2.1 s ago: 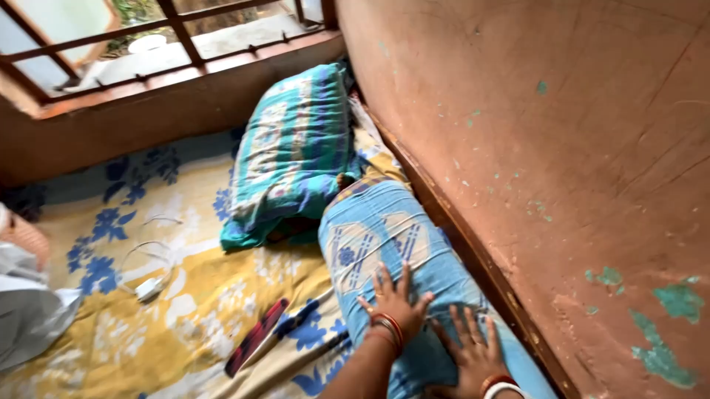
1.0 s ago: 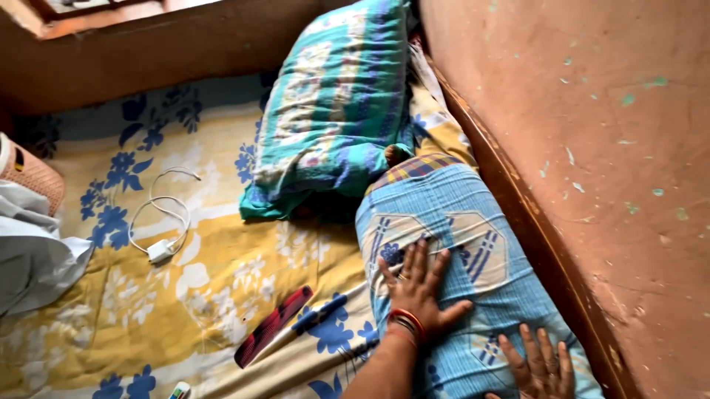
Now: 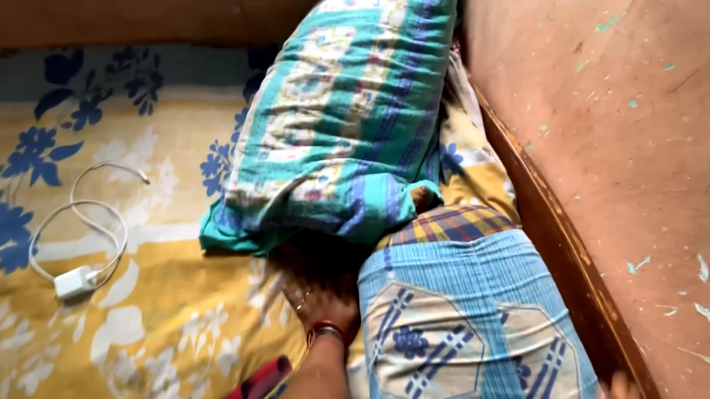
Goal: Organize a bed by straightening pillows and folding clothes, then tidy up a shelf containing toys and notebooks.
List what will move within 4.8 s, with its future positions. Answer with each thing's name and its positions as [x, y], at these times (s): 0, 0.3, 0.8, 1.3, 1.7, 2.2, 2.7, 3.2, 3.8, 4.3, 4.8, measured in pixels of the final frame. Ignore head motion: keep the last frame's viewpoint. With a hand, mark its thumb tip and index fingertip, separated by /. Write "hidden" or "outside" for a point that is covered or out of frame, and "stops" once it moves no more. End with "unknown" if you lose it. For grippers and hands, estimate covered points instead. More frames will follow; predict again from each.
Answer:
yellow and blue floral bedsheet: [144, 299] [144, 299] [161, 271] [165, 266] [159, 279] [163, 272] [165, 262] [171, 269] outside stops
left hand: [349, 280]/[320, 258] [350, 271]/[323, 249] [352, 273]/[326, 249] [353, 277]/[328, 251] [353, 278]/[327, 254] [350, 274]/[324, 251] [348, 275]/[323, 251] [352, 275]/[327, 251] [363, 266]/[334, 241] [359, 267]/[339, 237] outside/[251, 388]
right hand: [558, 397]/[597, 348] [444, 126]/[459, 84] [477, 138]/[496, 129] [513, 101]/[534, 93] [446, 164]/[487, 127] [436, 128]/[437, 141] [452, 133]/[462, 140] [433, 169]/[446, 132] [386, 293]/[388, 221] [371, 269]/[374, 216] [331, 390]/[344, 313]

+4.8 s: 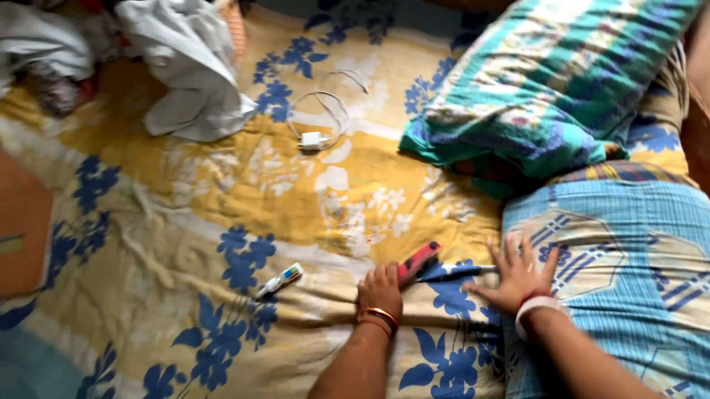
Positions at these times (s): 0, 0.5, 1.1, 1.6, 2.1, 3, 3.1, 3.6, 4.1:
red and black comb: [406, 272] [420, 311] [394, 311] [388, 296] [381, 275] outside outside outside hidden
small white tube: [280, 282] [280, 282] [292, 270] [306, 349] outside outside outside hidden hidden
left hand: [401, 284]/[396, 266] [403, 340]/[394, 312] [307, 286]/[295, 273] [317, 344]/[310, 335] [278, 334]/[266, 319] outside outside unknown
right hand: [466, 288]/[491, 239] [411, 318]/[412, 307] [391, 298]/[396, 302] unknown

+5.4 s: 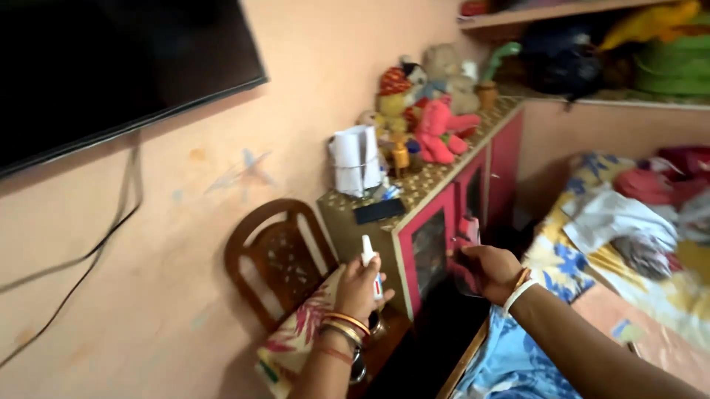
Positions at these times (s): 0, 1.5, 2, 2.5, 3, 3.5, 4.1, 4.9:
red and black comb: [467, 256] [419, 175] [392, 160] [392, 160] [392, 160] hidden hidden hidden
small white tube: [372, 268] [399, 185] [385, 176] [370, 166] hidden hidden hidden hidden
left hand: [375, 259]/[377, 259] [403, 190]/[400, 183] [396, 188]/[390, 170] [439, 174]/[436, 148] [508, 204]/[514, 174] [605, 244]/[638, 218] [628, 248]/[681, 227] [582, 187]/[612, 167]
right hand: [464, 247]/[456, 247] [439, 225]/[438, 217] [421, 205]/[424, 202] [488, 195]/[513, 185] [619, 272]/[695, 275] [650, 359]/outside [653, 349]/outside [636, 263]/outside

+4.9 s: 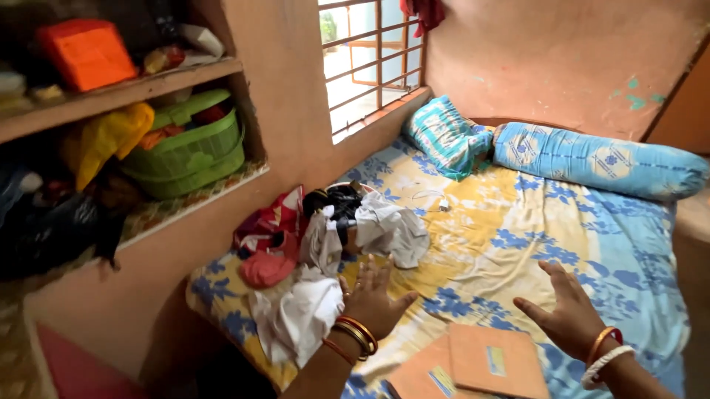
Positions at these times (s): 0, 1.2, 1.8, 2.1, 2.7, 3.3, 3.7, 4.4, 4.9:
white shirt: [390, 229] [390, 229] [390, 229] [381, 224] [404, 258] [361, 197] [324, 165] [322, 178] [296, 183]
left hand: [415, 295]/[388, 255] [296, 211]/[277, 180] [311, 178]/[308, 154] [325, 173]/[327, 154] [333, 185]/[333, 171] [353, 155]/[360, 147] [334, 90]/[337, 99] [285, 81]/[295, 93] [306, 108]/[316, 106]
right hand: [520, 303]/[545, 264] [400, 207]/[420, 173] [378, 197]/[399, 175] [375, 208]/[397, 200] [403, 237]/[404, 240] [361, 152]/[356, 142] [353, 137]/[368, 130] [366, 143]/[367, 149] [299, 159]/[313, 133]

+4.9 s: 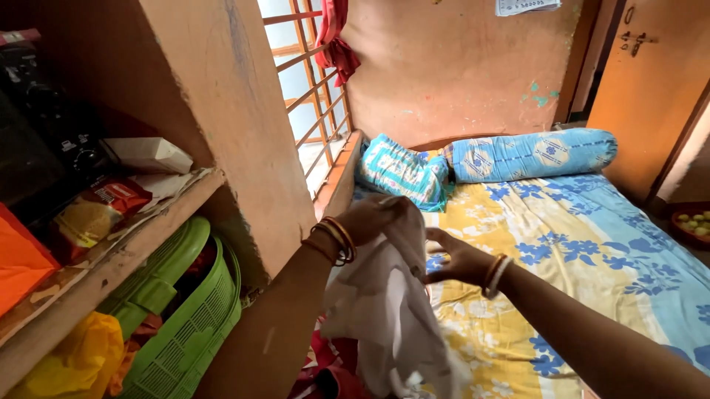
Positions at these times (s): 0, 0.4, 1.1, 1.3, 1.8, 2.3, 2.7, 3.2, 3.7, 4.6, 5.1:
white shirt: [386, 305] [389, 287] [425, 282] [423, 290] [406, 297] [426, 281] [460, 324] [436, 287] [452, 324] [420, 324] [431, 298]
left hand: [394, 209]/[405, 202] [359, 178]/[361, 186] [419, 181]/[423, 182] [413, 204]/[420, 197] [409, 274]/[402, 256] [379, 250]/[413, 256] [372, 232]/[436, 241] [394, 240]/[387, 236] [426, 302]/[424, 271] [396, 261]/[402, 269] [370, 255]/[375, 264]
right hand: [427, 284]/[416, 238] [449, 261]/[449, 247] [419, 188]/[408, 187] [423, 198]/[417, 173] [424, 205]/[423, 211] [441, 146]/[431, 148] [435, 232]/[436, 206] [437, 264]/[434, 249] [461, 268]/[449, 256] [431, 277]/[455, 238] [429, 270]/[421, 260]

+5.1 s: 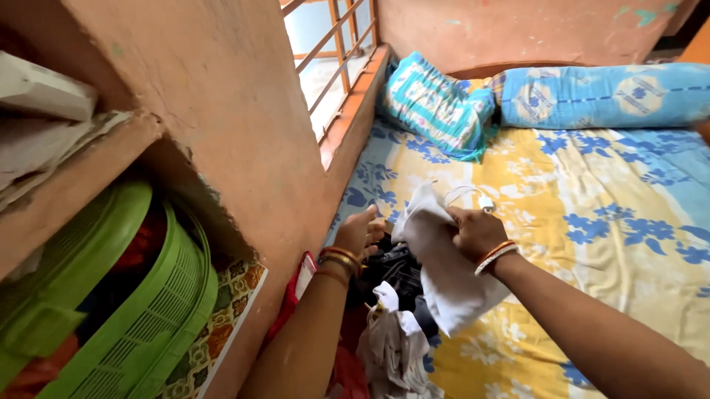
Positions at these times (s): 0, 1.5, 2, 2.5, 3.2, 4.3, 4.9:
white shirt: [449, 264] [400, 274] [382, 261] stops
white garment: outside outside outside outside outside [433, 239] [435, 274]
left hand: [376, 209]/[382, 219] [402, 295]/[390, 267] [412, 314]/[402, 284] [408, 344]/[412, 310] [460, 258]/[446, 244] [438, 179]/[437, 172] [368, 207]/[391, 202]
right hand: [453, 234]/[443, 219] [410, 301]/[408, 273] [447, 346]/[455, 352] [424, 383]/[428, 380] [494, 330]/[466, 288] [476, 163]/[488, 125] [473, 210]/[460, 178]

